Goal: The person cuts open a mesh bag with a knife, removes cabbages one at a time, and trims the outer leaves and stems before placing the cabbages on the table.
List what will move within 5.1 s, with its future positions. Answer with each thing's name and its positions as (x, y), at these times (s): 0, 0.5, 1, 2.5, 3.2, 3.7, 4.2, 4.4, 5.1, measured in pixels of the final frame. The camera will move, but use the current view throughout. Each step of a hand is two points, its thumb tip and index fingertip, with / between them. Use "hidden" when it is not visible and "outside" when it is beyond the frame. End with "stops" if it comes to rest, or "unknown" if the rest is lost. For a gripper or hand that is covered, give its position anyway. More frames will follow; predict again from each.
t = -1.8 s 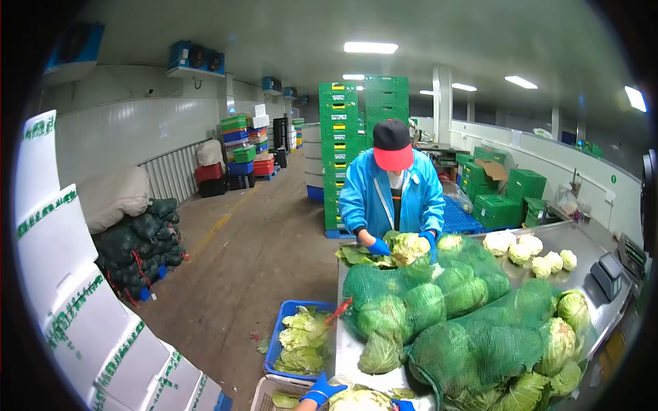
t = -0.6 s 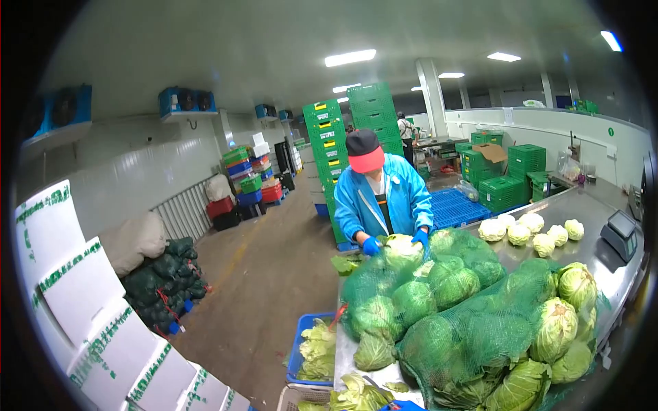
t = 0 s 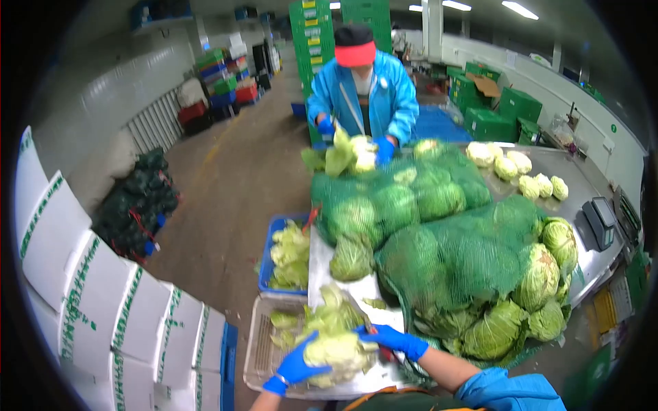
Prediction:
pale cabbage head: (337, 354) (325, 345) (325, 333) (325, 365) (347, 352) (348, 353) (315, 313) (333, 309) (347, 328)
curved knife with red handle: (365, 324) (358, 315) (375, 311) (373, 301) (376, 352) (377, 334) (382, 305) (383, 304) (395, 315)
left hand: (330, 368)/(315, 334) (315, 361)/(296, 330) (298, 351)/(294, 337) (263, 350)/(289, 342) (335, 359)/(325, 345) (338, 368)/(324, 350) (298, 355)/(292, 332) (307, 331)/(289, 300) (327, 309)/(323, 289)
right hand: (359, 336)/(354, 332) (351, 329)/(339, 306) (366, 312)/(362, 302) (364, 313)/(359, 300) (395, 366)/(384, 352) (370, 336)/(378, 316) (380, 295)/(369, 296) (373, 314)/(365, 303) (382, 331)/(377, 318)

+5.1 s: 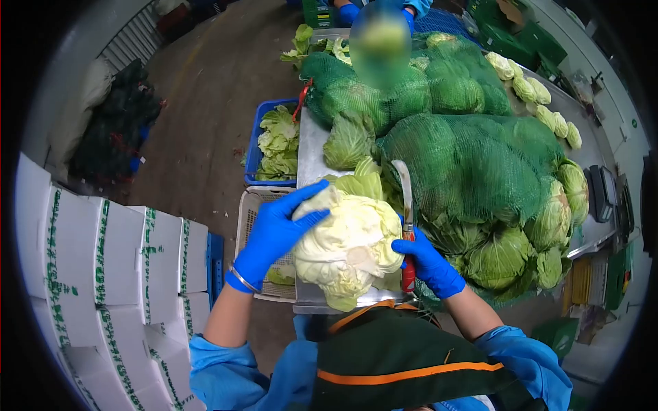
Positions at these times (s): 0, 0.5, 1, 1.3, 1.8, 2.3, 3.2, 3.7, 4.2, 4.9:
pale cabbage head: (347, 241) (350, 226) (323, 237) (332, 229) (328, 263) (341, 269) (339, 235) (323, 258) (327, 254) (314, 258)
curved knife with red handle: (407, 226) (417, 206) (425, 156) (395, 193) (385, 251) (371, 250) (409, 202) (368, 253) (348, 251) (383, 197)
left hand: (323, 215)/(317, 186) (319, 252)/(306, 206) (291, 278)/(272, 236) (260, 259)/(272, 225) (277, 275)/(281, 243) (302, 288)/(288, 233) (298, 240)/(280, 209) (322, 273)/(284, 252) (336, 268)/(290, 245) (269, 286)/(259, 233)
right hand: (392, 247)/(383, 226) (396, 244)/(392, 194) (399, 169)/(396, 160) (391, 198)/(372, 196) (413, 239)/(383, 206) (374, 231)/(360, 191) (391, 206)/(373, 195) (377, 277)/(371, 250) (369, 269)/(356, 251) (373, 206)/(369, 179)

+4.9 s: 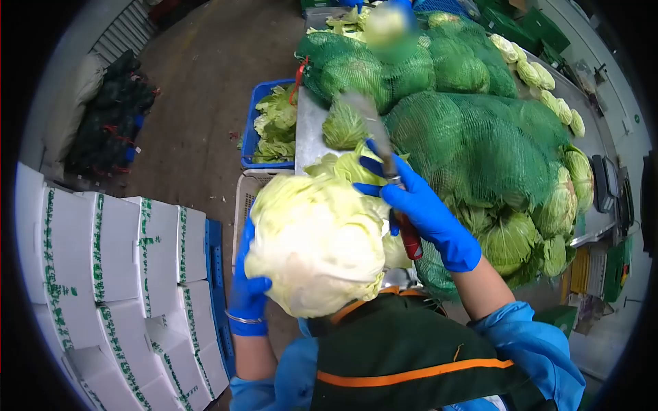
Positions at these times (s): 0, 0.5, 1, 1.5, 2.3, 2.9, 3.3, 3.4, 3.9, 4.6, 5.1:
pale cabbage head: (316, 245) (323, 211) (323, 230) (325, 230) (316, 226) (289, 174) (293, 152) (298, 154) (284, 136) (304, 100) (316, 103)
curved knife with red handle: (391, 177) (421, 205) (362, 230) (398, 199) (388, 141) (380, 109) (375, 90) (376, 97) (341, 73) (388, 79) (378, 87)
left hand: (268, 277)/(256, 219) (308, 254)/(296, 226) (307, 261)/(296, 233) (320, 263)/(302, 236) (287, 260)/(271, 219) (268, 203)/(261, 179) (262, 176)/(268, 157) (263, 175)/(272, 160) (282, 133)/(290, 124) (250, 110)/(268, 105) (275, 114)/(272, 92)
right hand: (380, 187)/(374, 157) (401, 213)/(390, 198) (398, 250)/(376, 226) (397, 219)/(396, 195) (372, 164)/(375, 141) (380, 141)/(374, 121) (352, 96)/(355, 99) (356, 92)/(356, 100) (317, 83)/(314, 82) (372, 70)/(369, 72) (358, 98)/(354, 81)

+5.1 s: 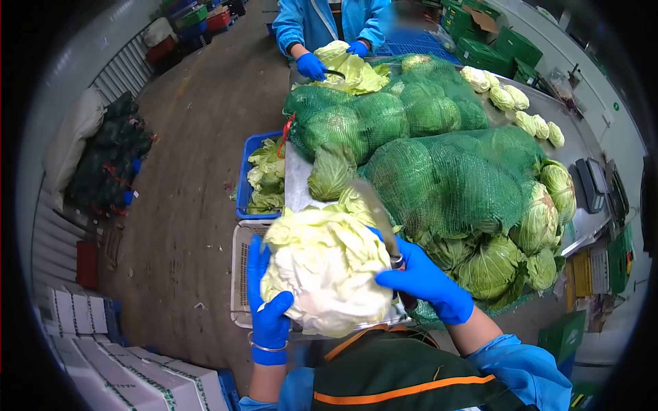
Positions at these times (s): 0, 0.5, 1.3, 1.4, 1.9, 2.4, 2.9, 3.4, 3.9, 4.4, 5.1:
pale cabbage head: (327, 270) (309, 281) (308, 274) (305, 276) (289, 276) (262, 238) (294, 224) (311, 255) (434, 217) (582, 199) (585, 182)
curved knife with red handle: (391, 245) (399, 223) (352, 229) (322, 244) (376, 201) (279, 275) (358, 224) (436, 244) (495, 260) (600, 237) (596, 192)
left hand: (289, 293)/(267, 243) (267, 286)/(277, 267) (285, 299)/(254, 250) (295, 300)/(256, 243) (267, 287)/(272, 260) (267, 265)/(269, 240) (238, 275)/(248, 248) (358, 296)/(353, 252) (451, 236)/(416, 200) (594, 256)/(597, 246) (465, 292)/(455, 280)
right hand: (377, 275)/(359, 227) (378, 220)/(375, 222) (333, 241)/(334, 197) (313, 269)/(297, 214) (355, 195)/(356, 195) (286, 289)/(265, 228) (340, 215)/(324, 199) (417, 238)/(399, 228) (487, 265)/(475, 236) (607, 222)/(600, 217) (601, 183)/(600, 173)

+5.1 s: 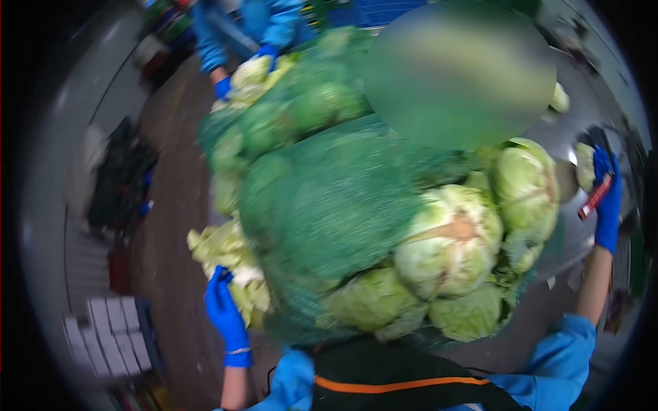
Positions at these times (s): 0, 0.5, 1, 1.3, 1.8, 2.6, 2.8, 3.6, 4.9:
pale cabbage head: (586, 166) (523, 95) stops
curved knife with red handle: (600, 185) (351, 342) (347, 368) (396, 346) (349, 258) (225, 304) (227, 319) (259, 300) (198, 284)
green mesh bag of cabbages: (386, 231) (340, 261) (364, 229) stops
leafy green cabbage: hidden (327, 245) (327, 245) (327, 245) (308, 231) (202, 304) (205, 305) (203, 295) (211, 303)
left hand: (226, 285)/(220, 271) (226, 203)/(223, 190) (251, 169)/(257, 160) (239, 267)/(240, 250) (301, 277)/(271, 223) (200, 318)/(176, 298) (205, 317)/(181, 288) (203, 299)/(182, 274) (205, 304)/(192, 280)
right hand: (610, 170)/(609, 152) (332, 329)/(330, 302) (344, 373)/(355, 356) (381, 348)/(384, 332) (348, 260)/(357, 237) (228, 323)/(223, 305) (226, 326)/(224, 307) (259, 313)/(261, 303) (194, 290)/(195, 275)

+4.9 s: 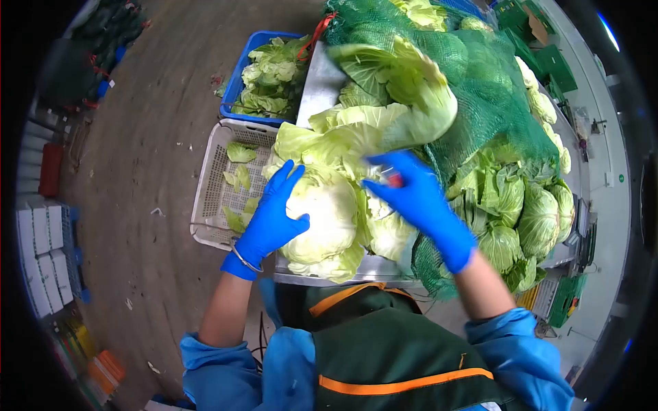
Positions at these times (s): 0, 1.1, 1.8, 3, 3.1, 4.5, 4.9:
curved knife with red handle: (391, 179) (375, 200) (367, 220) (352, 189) (356, 191) (384, 135) (397, 219)
leafy green cabbage: (321, 218) (318, 218) (319, 229) (316, 219) (316, 220) (338, 230) (327, 220)
left hand: (307, 217)/(301, 169) (316, 185)/(308, 152) (335, 263)/(288, 201) (298, 183)/(289, 178) (292, 182)/(287, 184) (343, 281)/(327, 226) (325, 247)/(308, 194)
right hand: (367, 187)/(371, 160) (353, 214)/(375, 186) (371, 228)/(364, 201) (332, 210)/(343, 177) (337, 217)/(346, 182) (367, 142)/(368, 142) (379, 195)/(376, 200)

